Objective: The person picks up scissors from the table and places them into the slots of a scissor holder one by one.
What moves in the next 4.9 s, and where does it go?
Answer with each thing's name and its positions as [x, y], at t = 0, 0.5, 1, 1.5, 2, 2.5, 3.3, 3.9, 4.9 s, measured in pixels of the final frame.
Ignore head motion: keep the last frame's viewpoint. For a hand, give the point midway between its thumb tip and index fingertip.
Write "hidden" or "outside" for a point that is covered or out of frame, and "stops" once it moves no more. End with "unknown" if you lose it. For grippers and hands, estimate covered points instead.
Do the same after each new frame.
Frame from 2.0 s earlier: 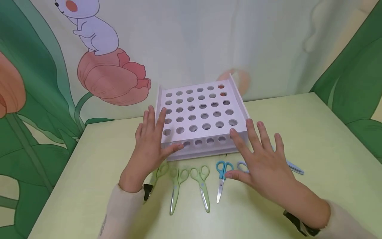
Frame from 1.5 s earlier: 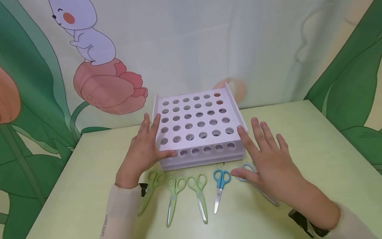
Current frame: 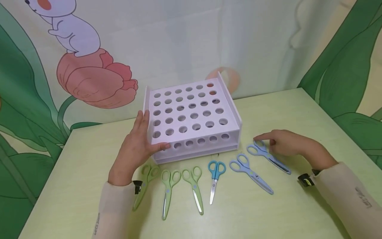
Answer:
light blue scissors: [268, 156] [264, 155] [264, 153] [270, 139] [268, 126] [258, 105] [226, 111] [223, 118] [223, 118]
right hand: [257, 141] [259, 143] [261, 144] [271, 132] [267, 113] [264, 90] [229, 99] [225, 110] [234, 105]

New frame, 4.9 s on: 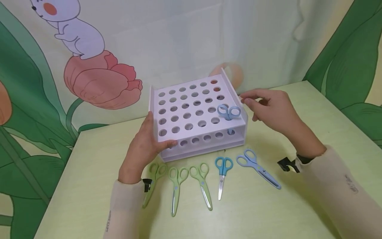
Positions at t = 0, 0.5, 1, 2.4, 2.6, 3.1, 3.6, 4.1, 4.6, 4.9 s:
light blue scissors: [257, 167] [257, 167] [257, 167] [258, 168] [253, 168] [257, 155] [247, 142] [233, 121] [207, 106] [207, 107]
right hand: [239, 101] [249, 126] [247, 148] [254, 155] [256, 157] [255, 142] [246, 127] [235, 107] [215, 96] [212, 97]

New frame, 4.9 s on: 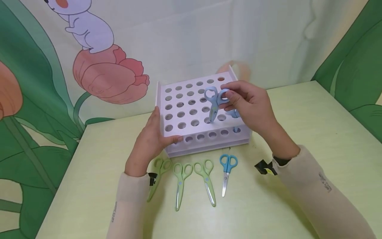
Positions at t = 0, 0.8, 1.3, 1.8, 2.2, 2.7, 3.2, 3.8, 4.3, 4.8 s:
light blue scissors: [215, 104] [206, 116] stops
teal-handled scissors: [227, 173] [227, 173] [227, 173] [227, 173] [227, 173] [227, 173] [227, 173] [227, 173] [226, 173] [231, 165]
right hand: [220, 95] [207, 112] [206, 114] [208, 113] [209, 112] [218, 108] [228, 137] [228, 153] [228, 161] [230, 150]

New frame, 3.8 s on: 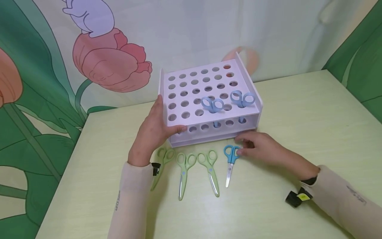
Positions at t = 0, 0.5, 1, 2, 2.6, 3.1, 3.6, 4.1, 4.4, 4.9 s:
teal-handled scissors: [230, 163] [230, 165] [236, 157] [231, 139] [212, 115] [188, 97] [185, 107] [183, 112] stops
right hand: [233, 145] [232, 153] [235, 143] [230, 122] [217, 104] [196, 94] [189, 102] [187, 108] [188, 109] [187, 112]

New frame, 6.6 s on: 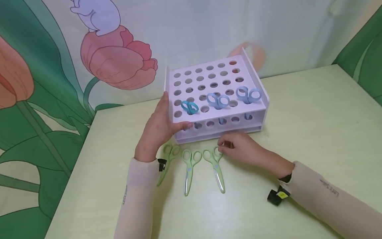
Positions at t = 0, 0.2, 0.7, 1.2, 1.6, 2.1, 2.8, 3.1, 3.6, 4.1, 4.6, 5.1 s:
light green scissors: [217, 167] [217, 167] [215, 166] [214, 171] [211, 170] [209, 164] [230, 114] [234, 100] [251, 63] [256, 68] [250, 75] [247, 80]
right hand: [216, 145] [215, 147] [215, 150] [217, 155] [217, 156] [213, 147] [234, 99] [243, 83] [268, 51] [265, 58] [255, 67] [251, 73]

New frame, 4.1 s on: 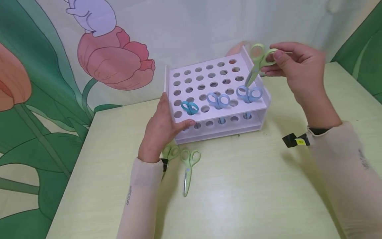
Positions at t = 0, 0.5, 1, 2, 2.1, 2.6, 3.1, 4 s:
light green scissors: [257, 67] [250, 74] [247, 79] [245, 84] stops
right hand: [265, 57] [255, 65] [251, 72] [246, 80] [246, 80] [252, 66] [226, 101] [200, 139]

